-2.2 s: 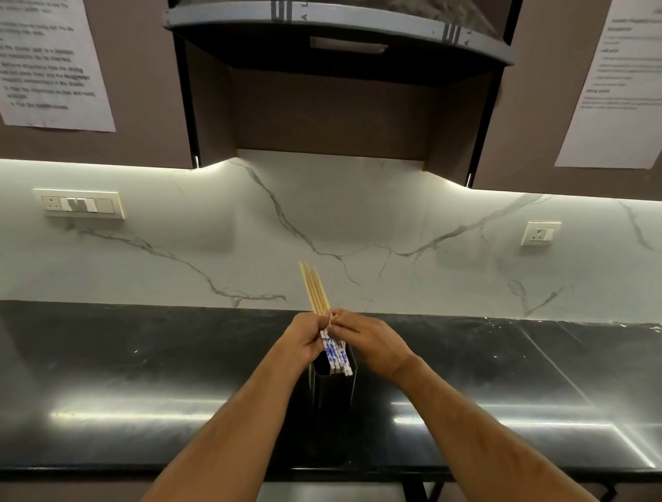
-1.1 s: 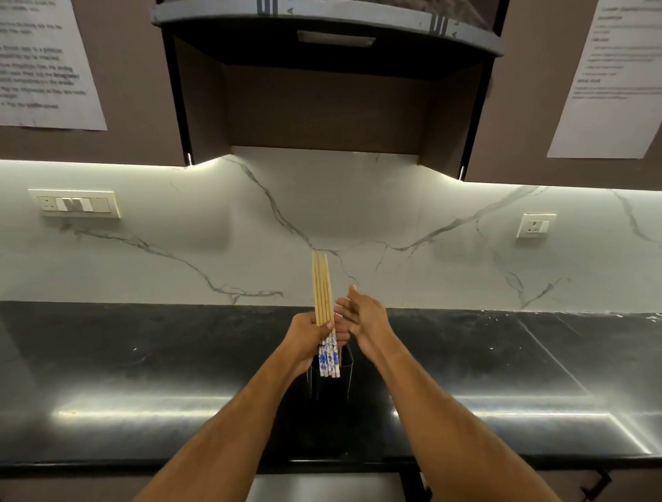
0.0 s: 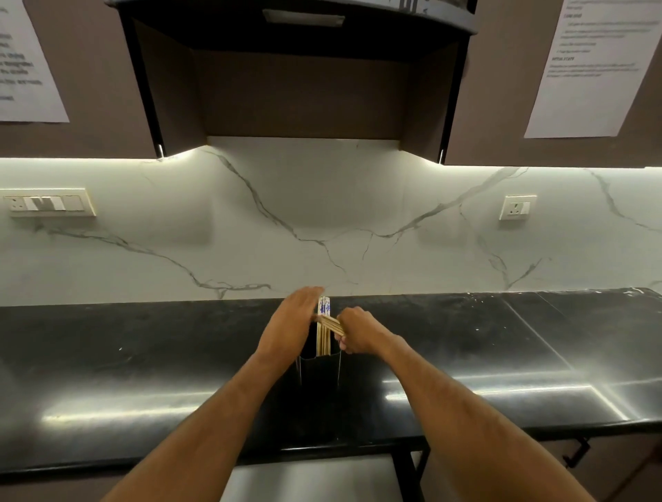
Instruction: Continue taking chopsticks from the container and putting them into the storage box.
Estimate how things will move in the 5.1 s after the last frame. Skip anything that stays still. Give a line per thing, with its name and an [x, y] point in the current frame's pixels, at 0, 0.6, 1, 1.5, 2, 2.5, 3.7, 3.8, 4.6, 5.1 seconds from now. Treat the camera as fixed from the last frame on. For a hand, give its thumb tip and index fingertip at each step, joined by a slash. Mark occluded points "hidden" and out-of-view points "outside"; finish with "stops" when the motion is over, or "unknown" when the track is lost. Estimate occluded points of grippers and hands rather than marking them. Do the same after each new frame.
bunch of wooden chopsticks with blue-patterned ends: [331, 325] [331, 354] [331, 380] [313, 485] outside outside outside stops
left hand: [321, 314]/[321, 286] [300, 350]/[301, 357] [298, 383]/[300, 379] [279, 492]/[287, 485] outside outside outside outside outside outside
right hand: [342, 340]/[339, 335] [359, 364]/[356, 364] [360, 387]/[355, 383] [337, 492]/[334, 484] outside outside outside outside outside outside

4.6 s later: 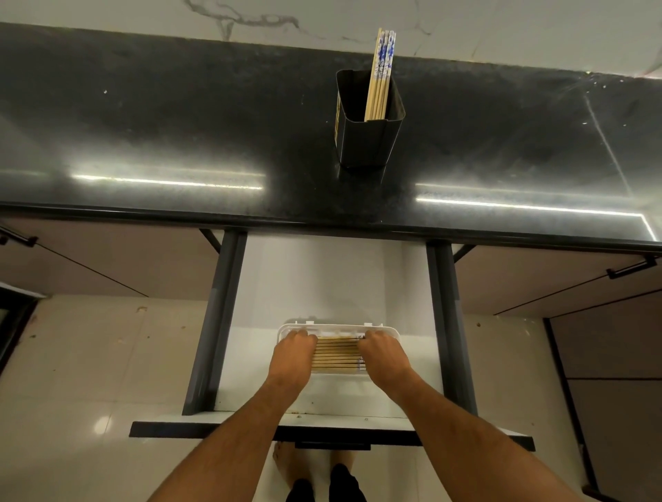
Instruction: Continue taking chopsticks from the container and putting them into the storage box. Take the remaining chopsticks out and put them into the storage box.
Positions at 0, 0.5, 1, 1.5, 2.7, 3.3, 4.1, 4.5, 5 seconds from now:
left hand: [306, 347]/[312, 341] [301, 323]/[300, 311] [274, 323]/[284, 338] [277, 328]/[288, 335] [362, 87]/[351, 52] [385, 63]/[375, 34] [378, 49]/[380, 43] [367, 60]/[369, 45] [365, 64]/[365, 49]
right hand: [362, 352]/[360, 337] [382, 319]/[381, 320] [406, 318]/[389, 334] [403, 319]/[390, 336] [402, 90]/[426, 65] [382, 51]/[393, 37] [380, 57]/[379, 48] [375, 59]/[377, 52] [368, 82]/[367, 68]

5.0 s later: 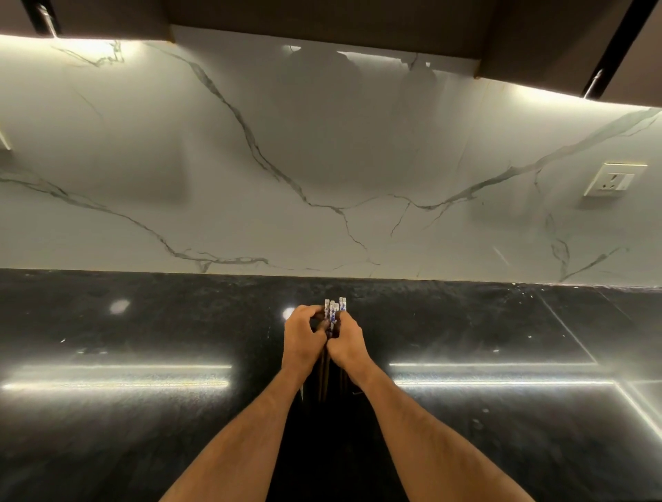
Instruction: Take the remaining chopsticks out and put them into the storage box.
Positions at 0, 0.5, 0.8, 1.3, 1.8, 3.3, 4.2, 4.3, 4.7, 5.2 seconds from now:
bunch of wooden chopsticks with blue-patterned ends: [331, 344] [328, 349] [335, 336] [349, 332] [358, 372] [334, 339] [348, 333] [350, 334] [352, 376] [362, 404]
left hand: [324, 322]/[324, 309] [324, 327]/[322, 313] [329, 321]/[325, 307] [357, 338]/[366, 340] [364, 383]/[374, 382] [343, 348]/[352, 340] [370, 370]/[375, 358] [370, 371]/[375, 361] [363, 406]/[367, 392] [364, 436]/[369, 422]
right hand: [329, 336]/[327, 323] [329, 336]/[324, 332] [339, 310]/[336, 300] [350, 296]/[348, 290] [365, 296]/[367, 297] [372, 406]/[362, 404] [406, 389]/[341, 381] [402, 386]/[339, 378] [390, 334]/[368, 342] [379, 364]/[374, 353]

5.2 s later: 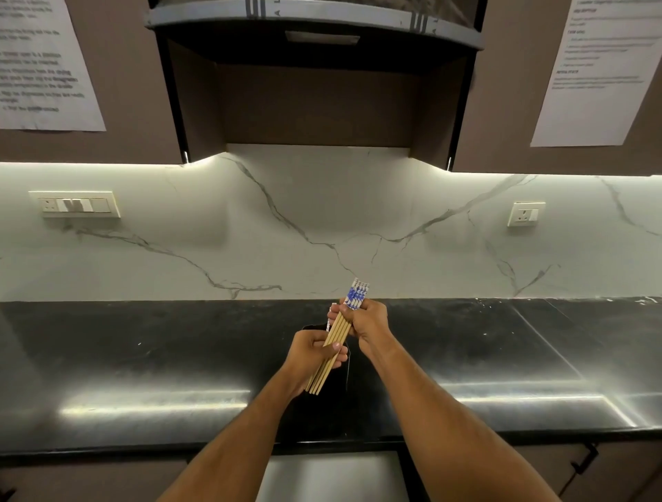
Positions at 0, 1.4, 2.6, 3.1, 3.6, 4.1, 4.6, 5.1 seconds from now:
bunch of wooden chopsticks with blue-patterned ends: [337, 335] [317, 438] outside outside outside outside hidden hidden
left hand: [336, 345]/[340, 341] [304, 440]/[308, 435] outside outside outside outside outside outside
right hand: [343, 308]/[341, 304] [339, 437]/[332, 431] outside outside outside outside outside outside

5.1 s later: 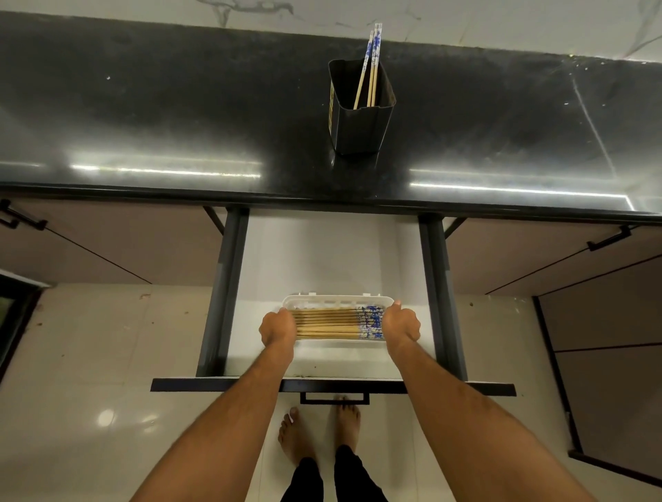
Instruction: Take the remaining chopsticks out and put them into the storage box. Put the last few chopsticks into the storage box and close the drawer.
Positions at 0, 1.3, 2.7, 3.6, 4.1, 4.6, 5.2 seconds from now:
small bunch of wooden chopsticks with blue-patterned ends: [368, 84] [368, 84] [371, 87] [382, 22] outside outside [367, 56]
left hand: [281, 312]/[286, 320] [316, 198]/[299, 175] [373, 58]/[367, 37] outside/[394, 13] outside outside [360, 65]/[359, 66]
right hand: [398, 302]/[390, 318] [383, 219]/[409, 198] [373, 34]/[393, 20] outside outside outside outside

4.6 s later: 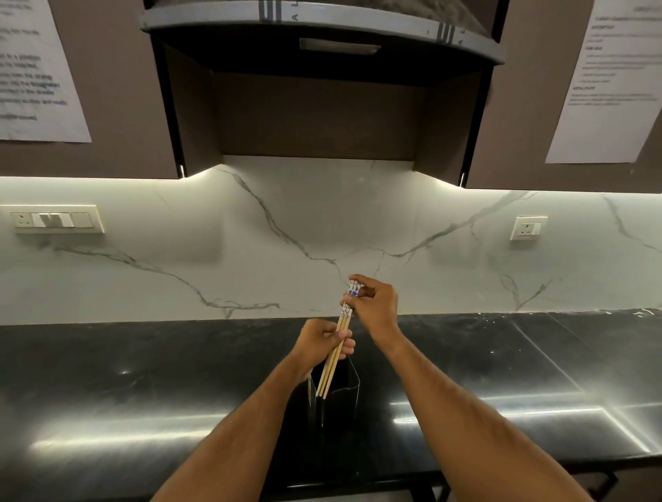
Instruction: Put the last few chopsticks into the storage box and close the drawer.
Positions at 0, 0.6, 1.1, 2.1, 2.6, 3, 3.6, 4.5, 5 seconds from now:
small bunch of wooden chopsticks with blue-patterned ends: [338, 340] [332, 367] [335, 415] outside outside outside outside hidden hidden
left hand: [343, 332]/[348, 336] [328, 378]/[328, 377] [338, 417]/[342, 416] outside outside outside outside outside outside
right hand: [347, 299]/[351, 279] [351, 339]/[357, 311] [362, 412]/[361, 415] outside outside outside outside outside outside

